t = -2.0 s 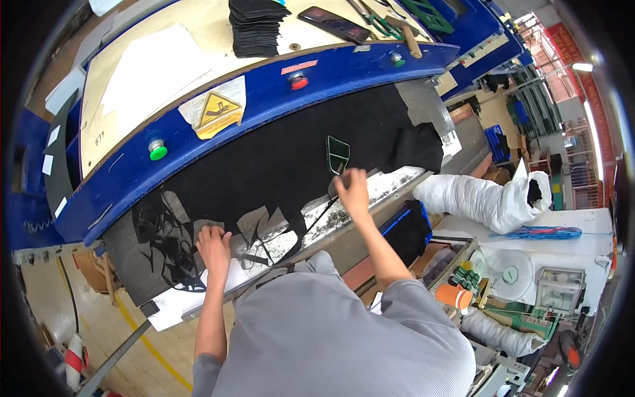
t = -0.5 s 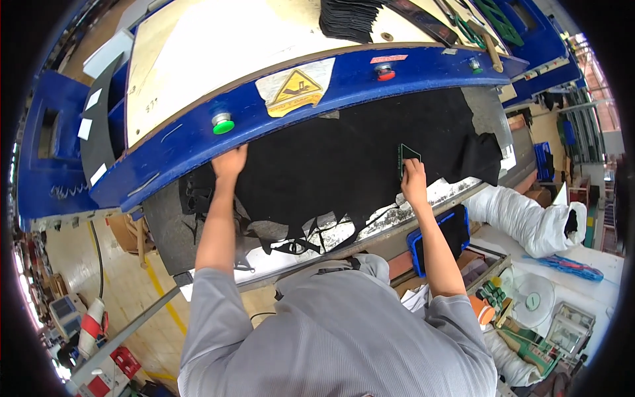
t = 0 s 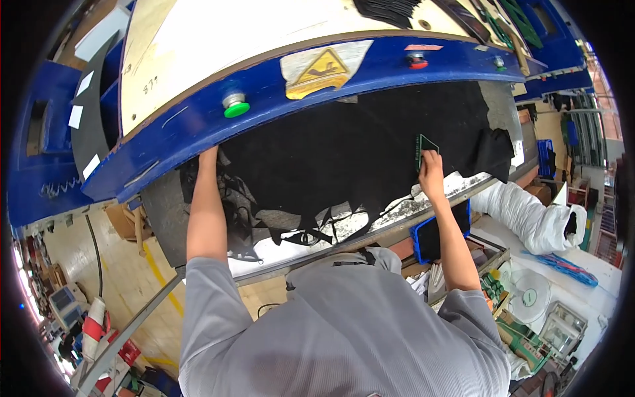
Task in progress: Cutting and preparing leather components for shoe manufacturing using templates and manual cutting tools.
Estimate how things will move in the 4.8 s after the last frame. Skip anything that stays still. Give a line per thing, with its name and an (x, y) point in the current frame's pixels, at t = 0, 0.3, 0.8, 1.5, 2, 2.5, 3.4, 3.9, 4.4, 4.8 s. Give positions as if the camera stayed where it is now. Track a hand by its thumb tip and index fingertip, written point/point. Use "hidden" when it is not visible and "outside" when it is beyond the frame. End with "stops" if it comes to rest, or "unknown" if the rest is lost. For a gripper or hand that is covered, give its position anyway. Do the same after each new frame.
green metal cutting die with crossbar: (427, 150) (400, 155) (270, 190) (265, 186) (262, 185) (264, 188) hidden hidden (246, 146) (260, 176)
left hand: (215, 124)/(206, 119) (210, 132)/(199, 126) (255, 224)/(250, 215) (269, 213)/(255, 205) (266, 213)/(253, 203) (268, 215)/(255, 206) (274, 194)/(271, 205) (266, 186)/(265, 193) (276, 209)/(276, 215) (242, 206)/(246, 218)
right hand: (424, 162)/(421, 152) (401, 172)/(395, 159) (276, 202)/(265, 194) (280, 185)/(277, 176) (268, 191)/(267, 168) (270, 193)/(268, 169) (247, 105)/(255, 122) (319, 189)/(315, 177) (322, 211)/(326, 202) (254, 203)/(265, 186)

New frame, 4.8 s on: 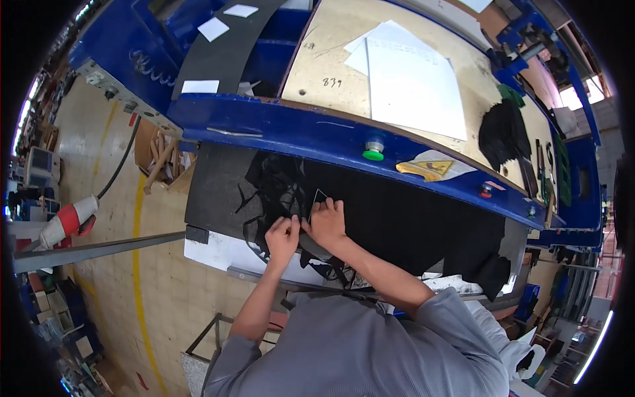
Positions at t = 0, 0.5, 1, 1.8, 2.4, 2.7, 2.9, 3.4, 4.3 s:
green metal cutting die with crossbar: (319, 203) (346, 217) (354, 233) (363, 221) (372, 219) (375, 225) (359, 227) (359, 233) (554, 210)
small cut black leather piece: hidden hidden (330, 213) (292, 243) (307, 256) (308, 258) (295, 262) (288, 256) (348, 246)
left hand: (295, 218)/(290, 229) (317, 221)/(315, 203) (329, 220)/(329, 210) (295, 242)/(289, 236) (309, 254)/(304, 250) (311, 263)/(307, 256) (300, 261)/(300, 255) (292, 255)/(291, 246) (356, 249)/(350, 232)
right hand: (303, 221)/(319, 214) (348, 234)/(350, 229) (359, 245)/(357, 235) (360, 235)/(358, 230) (370, 232)/(366, 228) (373, 237)/(368, 233) (358, 237)/(353, 233) (355, 242)/(352, 234) (558, 217)/(555, 206)

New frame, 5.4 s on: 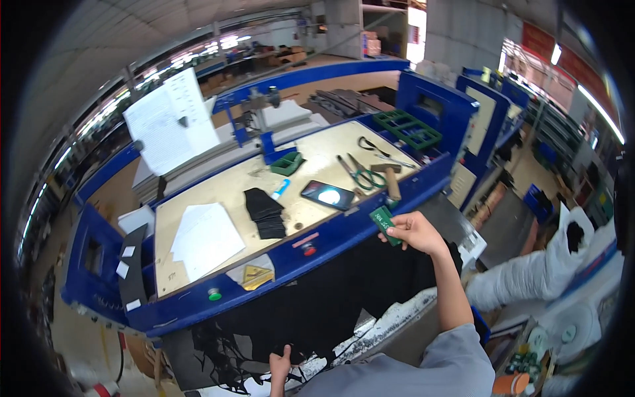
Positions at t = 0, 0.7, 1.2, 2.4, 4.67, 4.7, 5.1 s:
green metal cutting die with crossbar: (386, 225) (320, 164) stops
small cut black leather piece: (281, 351) (301, 366) (265, 345) (270, 197) hidden hidden hidden
left hand: (293, 344)/(294, 348) (304, 366)/(299, 360) (272, 344)/(260, 333) (282, 242)/(291, 235) (269, 222)/(252, 210) stops
right hand: (392, 229)/(387, 230) (329, 166)/(327, 165) (272, 258)/(270, 252) (265, 199)/(265, 194) (280, 210)/(277, 208) (279, 212)/(276, 209) (277, 217)/(278, 209)

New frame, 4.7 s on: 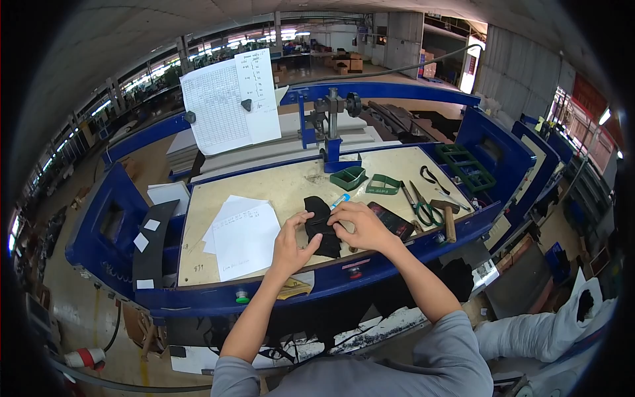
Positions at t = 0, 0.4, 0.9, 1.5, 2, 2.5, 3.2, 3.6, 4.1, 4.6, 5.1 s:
stack of cut black leather pieces: (321, 227) (322, 226) (315, 230) (315, 228) (315, 226) (321, 226) (320, 226) (322, 226) (320, 226) (317, 228) (335, 216)
left hand: (321, 236)/(305, 219) (319, 232)/(307, 218) (323, 233)/(311, 216) (325, 236)/(321, 230) (326, 237)/(322, 231) (321, 239)/(321, 233) (319, 239)/(320, 233) (319, 239)/(321, 233) (312, 238)/(310, 236) (309, 219)/(305, 209) (337, 215)/(321, 195)
right hand: (336, 228)/(333, 224) (332, 234)/(334, 225) (339, 227)/(341, 222) (344, 223)/(346, 220) (344, 226)/(347, 223) (339, 223)/(336, 220) (341, 222)/(336, 220) (342, 223)/(337, 220) (341, 223)/(338, 218) (350, 213)/(349, 200) (357, 196)/(359, 187)

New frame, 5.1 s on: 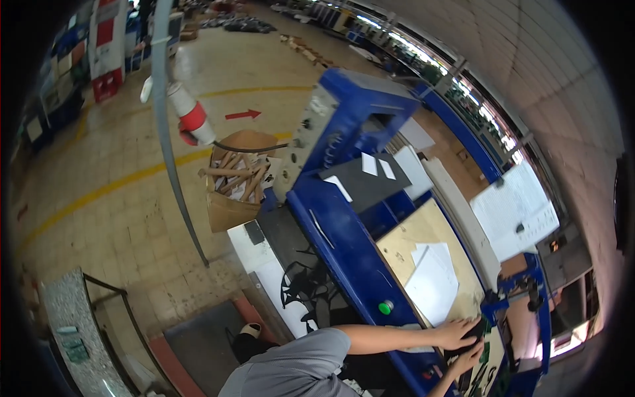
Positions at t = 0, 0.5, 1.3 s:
left hand: (469, 338)/(474, 317) (439, 346)/(441, 341) (413, 334)/(421, 329)
right hand: (480, 340)/(481, 336) (488, 343)/(490, 340) (467, 344)/(472, 338)

